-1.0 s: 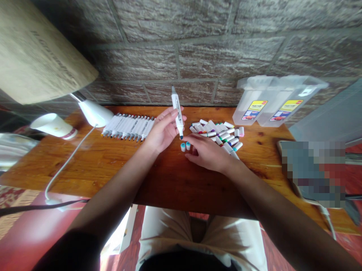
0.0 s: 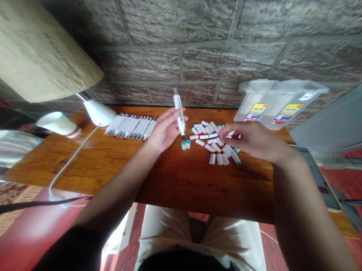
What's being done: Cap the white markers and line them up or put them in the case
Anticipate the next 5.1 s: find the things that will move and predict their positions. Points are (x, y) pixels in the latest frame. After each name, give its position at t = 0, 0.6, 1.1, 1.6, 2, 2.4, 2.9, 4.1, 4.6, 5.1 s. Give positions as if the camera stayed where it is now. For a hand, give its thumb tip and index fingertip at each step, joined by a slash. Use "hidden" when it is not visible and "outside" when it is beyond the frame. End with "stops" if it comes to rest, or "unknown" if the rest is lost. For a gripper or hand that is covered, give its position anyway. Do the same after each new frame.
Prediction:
white cap with teal end: hidden (238, 151) (202, 146) (192, 152) (187, 153) stops
white cap with teal end: hidden hidden hidden hidden hidden hidden hidden (213, 139) (197, 148) (193, 150)
right hand: (222, 140)/(219, 140) (240, 155)/(242, 156) (204, 151)/(201, 147) (192, 155)/(192, 153) (188, 154)/(188, 156) (186, 154)/(186, 156) (191, 149)/(192, 150) (215, 142)/(211, 141) (197, 150)/(193, 147) (194, 152)/(190, 152)

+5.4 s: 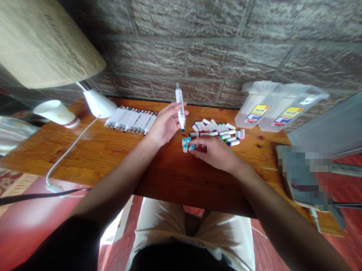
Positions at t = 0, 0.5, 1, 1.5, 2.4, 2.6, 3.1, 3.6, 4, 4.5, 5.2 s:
white dual-tip marker: (180, 108) (181, 108) (184, 109) (199, 126) (214, 118) (222, 114) (241, 119) (232, 116) (221, 121) (238, 115) (225, 128)
white cap with teal end: (189, 140) (189, 140) (189, 140) (189, 140) (190, 140) (195, 129) (194, 121) (192, 115) (190, 109) (191, 111) (197, 124)
left hand: (181, 101)/(184, 103) (182, 102)/(184, 104) (187, 111)/(189, 107) (202, 127)/(204, 127) (193, 140)/(197, 138) (197, 125)/(196, 122) (193, 113)/(192, 118) (190, 108)/(189, 111) (187, 109)/(185, 103) (188, 111)/(186, 104) (197, 120)/(197, 117)
right hand: (192, 150)/(189, 150) (193, 149)/(189, 149) (199, 135)/(197, 139) (199, 138)/(205, 133) (211, 124)/(209, 119) (217, 119)/(214, 116) (224, 115)/(220, 119) (213, 118)/(209, 122) (210, 121)/(225, 98) (227, 116)/(232, 109) (199, 134)/(218, 121)

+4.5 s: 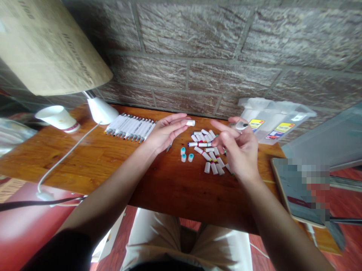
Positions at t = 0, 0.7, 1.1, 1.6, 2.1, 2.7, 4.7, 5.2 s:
white dual-tip marker: (235, 129) (222, 141) (225, 141) (233, 139) (236, 141) (228, 140) hidden (250, 129)
white cap with teal end: (191, 123) (197, 136) (200, 135) (196, 133) (193, 130) (194, 132) (190, 128) (194, 142)
left hand: (188, 122)/(186, 116) (196, 132)/(196, 129) (198, 135)/(199, 129) (195, 130)/(192, 130) (194, 126)/(192, 129) (195, 129)/(190, 131) (192, 127)/(187, 128) (195, 144)/(198, 138)
right hand: (224, 130)/(229, 123) (198, 145)/(217, 134) (201, 143)/(219, 135) (219, 132)/(221, 127) (218, 137)/(213, 133) (209, 138)/(205, 133) unknown

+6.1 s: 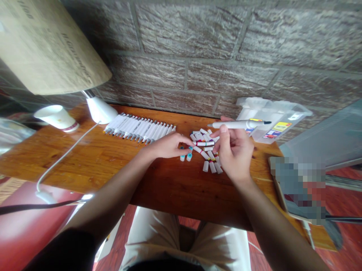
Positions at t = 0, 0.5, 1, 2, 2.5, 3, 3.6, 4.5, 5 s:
white dual-tip marker: (239, 125) (231, 122) (226, 129) (192, 141) (188, 133) (201, 142) (194, 140) (199, 151) (202, 154)
white cap with teal end: (189, 157) (189, 157) (189, 157) (189, 157) (189, 157) (189, 157) (199, 151) (215, 140) (214, 141)
left hand: (192, 154)/(198, 151) (192, 154)/(198, 152) (193, 150)/(198, 149) (195, 136)/(195, 136) (190, 124)/(189, 126) (191, 120)/(182, 138) (200, 149)/(198, 148) (205, 160)/(206, 152) (210, 161)/(212, 159)
right hand: (222, 128)/(217, 126) (218, 126)/(215, 135) (212, 132)/(209, 135) (193, 150)/(193, 156) (193, 155)/(195, 152) (200, 144)/(197, 141) (202, 138)/(199, 142) (214, 139)/(214, 133) (211, 142)/(212, 136)

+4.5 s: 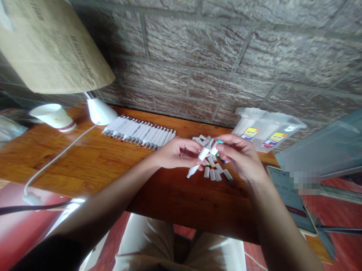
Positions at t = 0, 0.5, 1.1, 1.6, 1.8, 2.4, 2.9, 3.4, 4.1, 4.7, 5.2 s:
white dual-tip marker: (200, 158) (203, 161) (202, 161) (202, 162) (202, 162) (202, 163) (200, 164) (198, 166) (198, 164) (197, 162) (197, 160)
white cap with teal end: (216, 148) (215, 148) (215, 149) (216, 149) (217, 149) (217, 150) (216, 150) (214, 150) (211, 151) stops
left hand: (207, 167)/(207, 159) (212, 169)/(213, 167) (210, 172)/(210, 170) (207, 173)/(207, 172) (207, 175)/(207, 173) (205, 176)/(212, 171) (206, 178)/(214, 169) (208, 177)/(214, 170) (207, 171)/(216, 171) (208, 169)/(211, 171) (206, 168)/(210, 172)
right hand: (216, 147)/(215, 141) (213, 150)/(213, 144) (213, 150)/(213, 144) (212, 153)/(213, 145) (212, 155)/(213, 146) (212, 155)/(214, 146) (212, 152)/(212, 145) (211, 150)/(211, 144) (209, 150)/(209, 144) (206, 152)/(205, 145) (209, 150)/(206, 143)

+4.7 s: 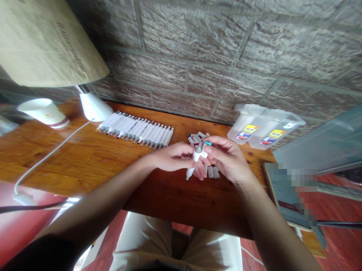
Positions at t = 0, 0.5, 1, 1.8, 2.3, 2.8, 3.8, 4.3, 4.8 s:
white dual-tip marker: (195, 160) (194, 157) (180, 134) (173, 126) stops
white cap with teal end: (206, 149) (208, 148) (214, 143) (188, 161) stops
white cap with dark blue end: hidden hidden (225, 158) (225, 158) (225, 158) (227, 159) (198, 162) (200, 157) (200, 155)
left hand: (206, 166)/(209, 168) (204, 165)/(208, 169) (188, 125)/(193, 130) (174, 112)/(183, 112) (176, 112)/(183, 113) stops
right hand: (204, 149)/(203, 142) (207, 147)/(204, 140) (209, 143)/(210, 140) (190, 161)/(190, 156) (223, 140)/(222, 143) (227, 161)/(225, 161) (198, 165)/(195, 163) (200, 160)/(199, 159) (199, 156)/(200, 156)

